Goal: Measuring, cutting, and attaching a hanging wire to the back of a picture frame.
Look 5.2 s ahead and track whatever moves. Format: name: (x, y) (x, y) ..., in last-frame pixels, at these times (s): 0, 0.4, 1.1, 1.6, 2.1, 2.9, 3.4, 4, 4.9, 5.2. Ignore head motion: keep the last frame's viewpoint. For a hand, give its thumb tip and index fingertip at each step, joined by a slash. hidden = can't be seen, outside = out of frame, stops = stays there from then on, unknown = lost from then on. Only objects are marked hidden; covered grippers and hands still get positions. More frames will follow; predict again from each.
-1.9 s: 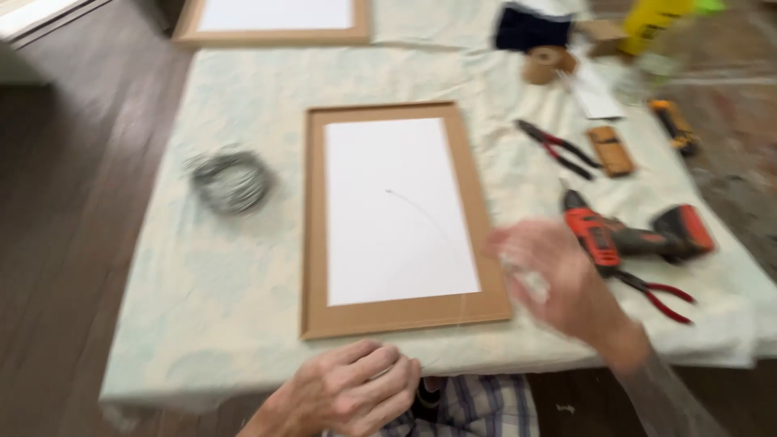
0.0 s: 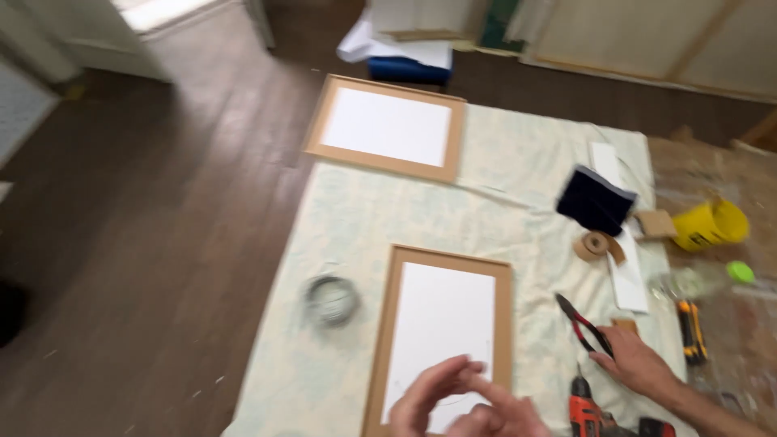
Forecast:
left hand: (462, 416)/(470, 362) outside outside unknown
right hand: (593, 355)/(600, 332) outside outside outside outside outside outside outside unknown

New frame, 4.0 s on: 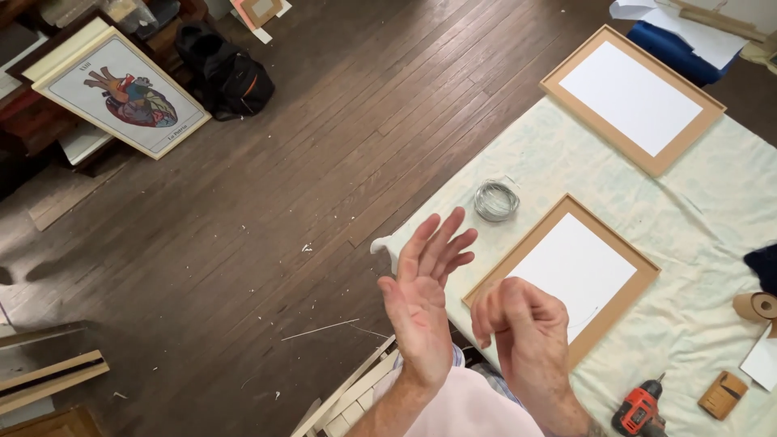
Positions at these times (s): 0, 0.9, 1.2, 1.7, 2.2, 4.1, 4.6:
left hand: (382, 282)/(439, 218) (345, 307)/(373, 178) (405, 272)/(437, 180) (434, 228)/(478, 161) (457, 224)/(499, 169) unknown
right hand: (508, 283)/(493, 327) (433, 409)/(415, 306) (426, 368)/(454, 259) (441, 360)/(482, 249) (446, 349)/(497, 244) unknown

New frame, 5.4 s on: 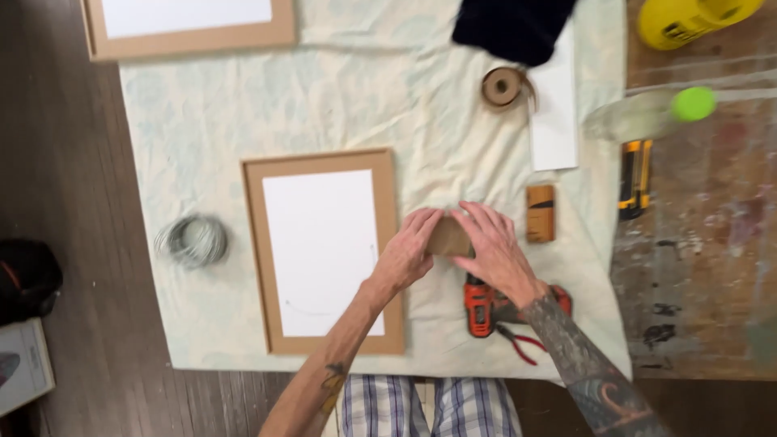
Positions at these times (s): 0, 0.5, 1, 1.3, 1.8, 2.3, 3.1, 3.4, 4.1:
small cardboard box of hardware: (449, 237) (440, 232) (451, 219) (450, 219) (447, 222) (443, 219) (451, 207) (452, 196) (454, 188)
left hand: (426, 257)/(442, 212) (424, 251)/(425, 198) (439, 239)/(432, 211) (432, 239)/(430, 207) (412, 226)/(430, 205) (426, 247)/(427, 200) (432, 236)/(434, 188) (442, 224)/(436, 177) (382, 269)/(373, 242)
right hand: (454, 261)/(452, 212) (430, 255)/(435, 214) (440, 239)/(447, 221) (449, 237)/(447, 217) (466, 240)/(460, 224) (438, 228)/(431, 215) (438, 219)/(440, 220) (441, 197)/(441, 198) (441, 200)/(447, 199)

